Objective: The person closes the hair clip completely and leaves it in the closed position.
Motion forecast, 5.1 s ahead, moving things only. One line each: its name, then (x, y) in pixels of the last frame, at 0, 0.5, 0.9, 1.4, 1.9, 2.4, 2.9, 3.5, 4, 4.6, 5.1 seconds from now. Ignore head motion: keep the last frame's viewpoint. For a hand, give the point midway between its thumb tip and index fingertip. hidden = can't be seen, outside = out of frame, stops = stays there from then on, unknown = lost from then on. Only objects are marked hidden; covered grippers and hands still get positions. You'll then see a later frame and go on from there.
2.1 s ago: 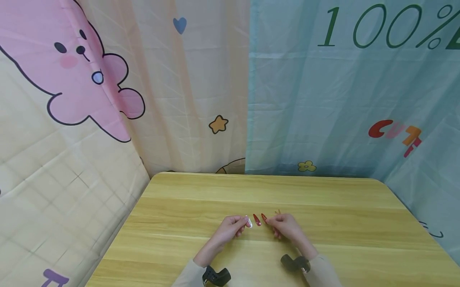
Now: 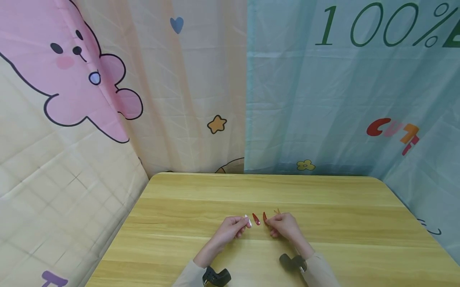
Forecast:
right hand: (266, 225) (265, 226) (268, 225) (267, 223) (267, 224) (267, 223) (267, 223) (267, 223) (267, 223) (269, 224) (277, 218)

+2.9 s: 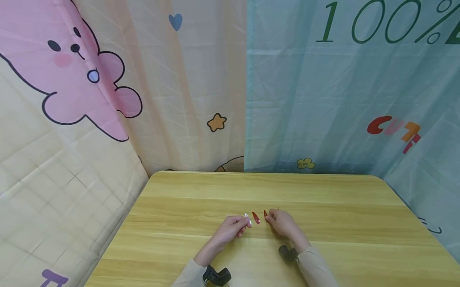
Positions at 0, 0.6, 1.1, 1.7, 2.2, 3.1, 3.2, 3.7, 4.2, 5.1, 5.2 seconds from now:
right hand: (267, 222) (267, 221) (267, 221) (269, 222) (277, 216) (280, 219) (280, 219) (281, 221) (281, 221) (280, 217) (279, 217)

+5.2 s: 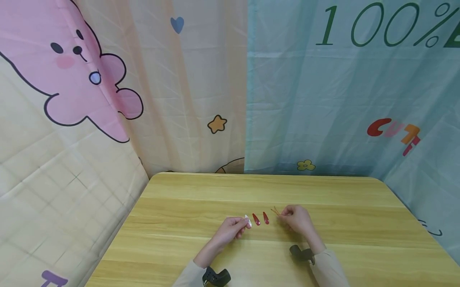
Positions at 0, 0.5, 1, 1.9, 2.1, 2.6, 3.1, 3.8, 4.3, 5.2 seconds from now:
orange snap hair clip: (275, 211) (271, 211) (265, 214) (257, 222) (255, 223) (254, 225) (254, 228) (253, 225) stops
right hand: (279, 219) (276, 219) (270, 222) (262, 230) (261, 230) (259, 233) (258, 232) (256, 228) stops

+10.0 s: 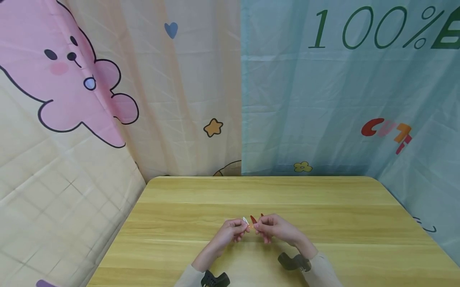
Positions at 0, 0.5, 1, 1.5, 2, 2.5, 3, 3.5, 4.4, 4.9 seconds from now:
orange snap hair clip: (251, 227) (250, 228) (251, 228) (252, 227) (255, 223) (263, 212) (267, 209) (271, 213) (271, 218) (270, 219)
right hand: (255, 232) (255, 232) (255, 232) (256, 231) (260, 228) (267, 218) (270, 215) (272, 218) (272, 223) (272, 224)

